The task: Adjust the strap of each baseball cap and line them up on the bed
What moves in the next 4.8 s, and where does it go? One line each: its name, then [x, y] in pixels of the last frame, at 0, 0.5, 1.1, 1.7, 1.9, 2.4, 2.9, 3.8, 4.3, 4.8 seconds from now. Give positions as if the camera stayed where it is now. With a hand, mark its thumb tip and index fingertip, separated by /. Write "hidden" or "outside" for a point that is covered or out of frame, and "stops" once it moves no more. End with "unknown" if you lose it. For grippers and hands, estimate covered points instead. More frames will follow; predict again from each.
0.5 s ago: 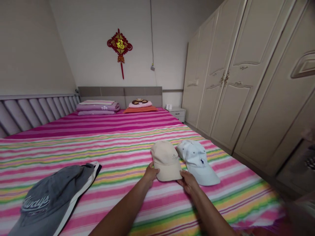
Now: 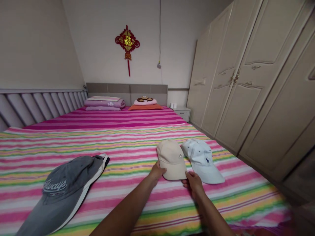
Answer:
gray 'Always' baseball cap: [62, 190] [62, 190] [62, 190] [60, 188] [58, 182] [85, 172] [133, 205] [133, 218] [134, 229] outside
left hand: [168, 170]/[166, 161] [156, 193]/[156, 184] outside [30, 230]/[26, 232] [31, 217]/[24, 217] [79, 204]/[77, 192] [116, 221]/[120, 210] [108, 194]/[124, 190] [113, 191]/[120, 191] [120, 200]/[126, 197]

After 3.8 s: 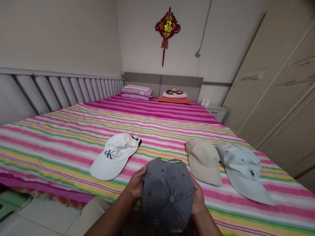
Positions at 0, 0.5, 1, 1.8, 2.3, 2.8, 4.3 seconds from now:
gray 'Always' baseball cap: [168, 194] [172, 203] [173, 217] [170, 224] [168, 221] [167, 221] [164, 224]
left hand: [148, 167]/[159, 169] [155, 166]/[160, 168] [163, 176]/[166, 175] [171, 187]/[170, 183] [170, 185]/[169, 181] [169, 186]/[168, 181] [167, 186]/[163, 187]
right hand: [186, 174]/[180, 178] [194, 182]/[192, 173] [206, 173]/[196, 174] [181, 182]/[180, 187] [176, 182]/[177, 189] [175, 185]/[177, 192] [169, 196]/[168, 193]

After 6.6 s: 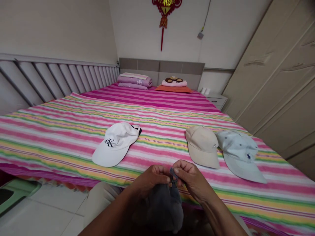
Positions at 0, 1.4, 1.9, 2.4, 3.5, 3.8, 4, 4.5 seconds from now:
left hand: [171, 181]/[174, 180] [168, 178]/[170, 177] [170, 182]/[171, 183] [167, 172]/[168, 173] [161, 172]/[164, 171] [164, 180]/[165, 173] [166, 177]/[167, 169] [159, 169]/[158, 171]
right hand: [172, 168]/[174, 172] [173, 176]/[173, 176] [173, 184]/[176, 181] [170, 177]/[165, 174] [173, 175]/[176, 179] [172, 173]/[175, 177] [167, 179]/[168, 174] [165, 178]/[161, 171]

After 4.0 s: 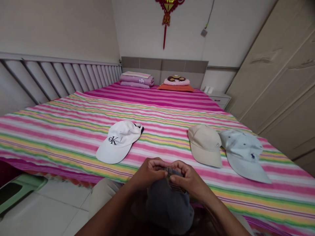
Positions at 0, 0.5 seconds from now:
left hand: [169, 174]/[169, 166] [162, 166]/[161, 168]
right hand: [170, 176]/[171, 172] [168, 176]/[164, 168]

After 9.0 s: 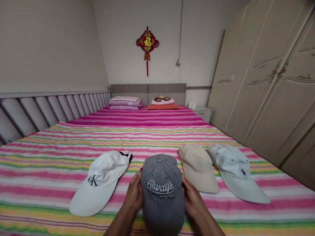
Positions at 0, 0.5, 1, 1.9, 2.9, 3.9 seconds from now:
gray 'Always' baseball cap: [162, 191] [165, 158] [164, 161] [167, 161] [159, 172] [159, 172]
white CK baseball cap: [99, 180] [99, 180] [99, 180] [99, 180] [99, 180] [96, 168]
left hand: [145, 172]/[145, 171] [153, 153]/[153, 151] [157, 158]/[156, 157] [155, 162]/[154, 162] [104, 204]/[104, 199] [84, 196]/[79, 194]
right hand: [180, 175]/[175, 173] [178, 154]/[175, 152] [177, 161]/[177, 157] [178, 184]/[178, 174] [164, 210]/[166, 214] [164, 212]/[166, 216]

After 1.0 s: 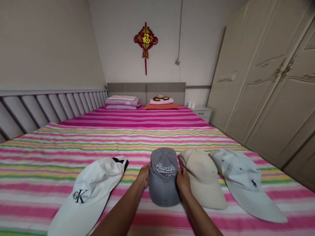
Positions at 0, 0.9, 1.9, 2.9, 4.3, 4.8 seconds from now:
gray 'Always' baseball cap: [164, 176] [168, 182] [157, 207] stops
white CK baseball cap: [88, 195] [88, 195] [88, 195] [82, 181] outside outside
left hand: [155, 165]/[155, 164] [153, 170]/[152, 171] [91, 227]/[92, 219] [64, 220]/[57, 219] [124, 234]/[137, 226] [124, 215]/[141, 217]
right hand: [178, 168]/[177, 163] [179, 198]/[179, 185] [163, 233]/outside [163, 235]/outside outside [211, 226]/[195, 229]

